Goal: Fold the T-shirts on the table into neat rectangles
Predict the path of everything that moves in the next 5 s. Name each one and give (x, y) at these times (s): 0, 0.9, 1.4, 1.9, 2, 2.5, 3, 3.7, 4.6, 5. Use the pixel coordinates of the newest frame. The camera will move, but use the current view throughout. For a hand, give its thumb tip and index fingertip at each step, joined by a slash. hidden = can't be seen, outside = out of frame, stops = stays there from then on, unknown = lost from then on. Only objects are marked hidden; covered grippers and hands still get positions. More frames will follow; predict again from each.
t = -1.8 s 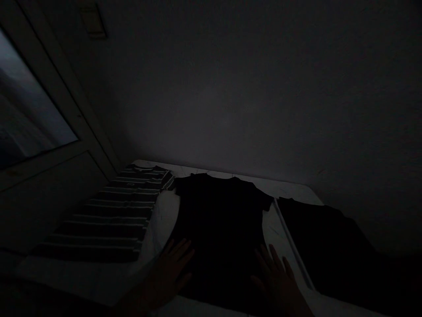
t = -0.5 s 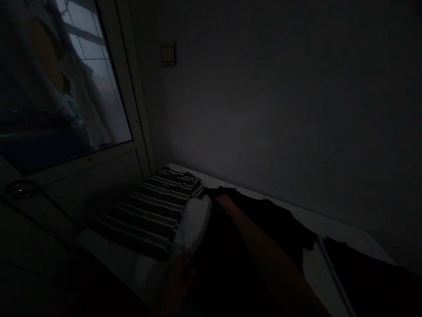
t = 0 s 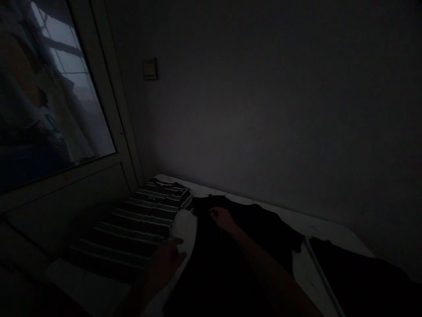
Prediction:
black short-sleeved T-shirt: (232, 257) (230, 241) (226, 237) (237, 244) (237, 243) (238, 247) (240, 258) (238, 255) stops
left hand: (182, 252)/(184, 242) (200, 196)/(200, 195) (195, 196)/(199, 192) (228, 203)/(227, 197) (228, 204)/(227, 196) (231, 213)/(233, 203) outside/(227, 281) outside/(220, 294) outside/(220, 296) outside/(219, 304)
right hand: (212, 213)/(208, 212) (222, 198)/(222, 195) (231, 195)/(230, 191) (261, 214)/(257, 207) (259, 215)/(258, 207) (262, 218)/(260, 208) outside/(284, 316) outside outside outside

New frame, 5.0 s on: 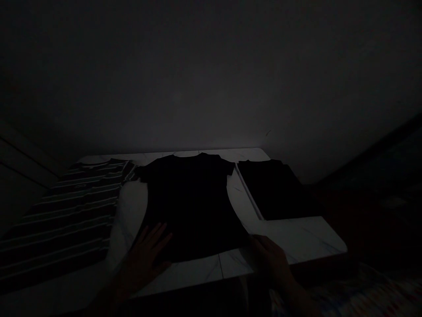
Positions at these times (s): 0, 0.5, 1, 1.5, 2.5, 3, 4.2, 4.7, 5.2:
black short-sleeved T-shirt: (188, 199) (189, 199) (190, 199) (190, 200) (192, 203) (191, 206) (189, 201) (191, 200) (201, 204)
left hand: (169, 260)/(174, 236) (167, 251)/(173, 252) (152, 255)/(171, 246) (150, 258)/(162, 259) (123, 269)/(135, 261) (144, 248)/(151, 233) unknown
right hand: (259, 251)/(245, 238) (254, 250)/(241, 237) (258, 252)/(245, 237) (259, 255)/(247, 242) (265, 259)/(251, 242) unknown

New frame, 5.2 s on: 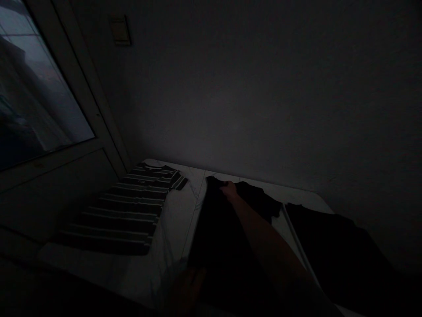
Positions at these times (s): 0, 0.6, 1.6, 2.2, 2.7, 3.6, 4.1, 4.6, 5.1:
black short-sleeved T-shirt: (237, 236) (237, 236) (233, 221) (233, 220) (233, 223) (232, 235) (236, 232) stops
left hand: (189, 285)/(204, 270) (190, 278)/(203, 269) (206, 181)/(212, 179) (211, 175)/(212, 177) (213, 178)/(214, 177) (211, 190)/(214, 185) (189, 295)/(193, 265) (192, 279)/(198, 278) (191, 280)/(199, 276)
right hand: (221, 185)/(223, 182) (226, 190)/(228, 184) (222, 187)/(220, 181) (228, 192)/(228, 186) (220, 197)/(229, 188) (222, 203)/(221, 193) (214, 274)/(209, 249) (214, 290)/(212, 286) (212, 295)/(209, 288)

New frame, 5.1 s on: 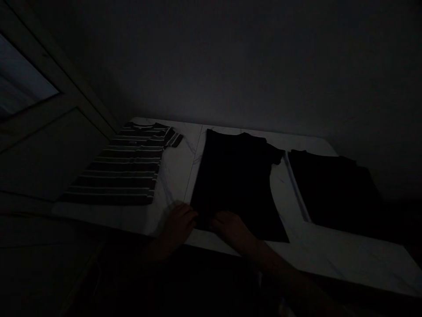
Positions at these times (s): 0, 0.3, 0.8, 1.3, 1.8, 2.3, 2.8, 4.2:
left hand: (193, 218)/(200, 215) (195, 219)/(198, 214) (197, 228)/(200, 222) (208, 227)/(210, 219) (197, 220)/(207, 222) (192, 226)/(206, 229) (240, 170)/(247, 167) (283, 159)/(278, 156)
right hand: (211, 226)/(209, 222) (213, 228)/(209, 228) (213, 233)/(208, 232) (276, 238)/(268, 227) (299, 245)/(285, 225) (301, 255)/(286, 237) (273, 214)/(265, 197) unknown

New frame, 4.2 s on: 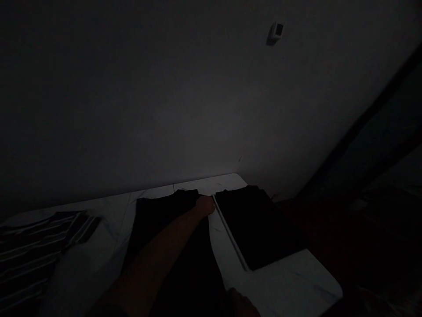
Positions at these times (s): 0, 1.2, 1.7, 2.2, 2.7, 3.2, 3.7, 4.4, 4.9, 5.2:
black short-sleeved T-shirt: (175, 255) (163, 268) (161, 271) (160, 273) (160, 271) (160, 271) (162, 272) (164, 258) (163, 248) (164, 246)
left hand: (215, 206)/(212, 204) (168, 192)/(169, 194) unknown

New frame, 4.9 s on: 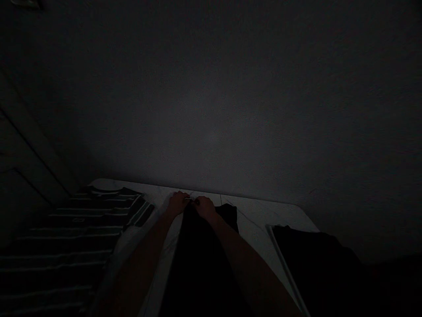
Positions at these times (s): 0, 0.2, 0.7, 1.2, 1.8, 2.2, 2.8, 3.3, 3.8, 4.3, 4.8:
black short-sleeved T-shirt: (204, 262) (207, 263) (210, 264) (209, 263) (207, 261) (207, 260) (207, 264) (206, 268) (203, 277) stops
left hand: (186, 200)/(188, 199) (189, 199)/(191, 199) (191, 197)/(196, 194) (218, 218)/(215, 214) (217, 210)/(217, 211) (215, 209)/(217, 205) (217, 217)/(215, 217) (204, 231)/(203, 226) (209, 254)/(210, 234) (237, 299)/(243, 271) outside
right hand: (192, 203)/(195, 204) (193, 202)/(195, 203) (202, 198)/(203, 196) (232, 206)/(231, 203) (232, 204)/(232, 204) (229, 203)/(232, 206) (231, 203)/(231, 200) (214, 244)/(215, 237) (218, 238)/(214, 233) (255, 310)/(248, 280) outside

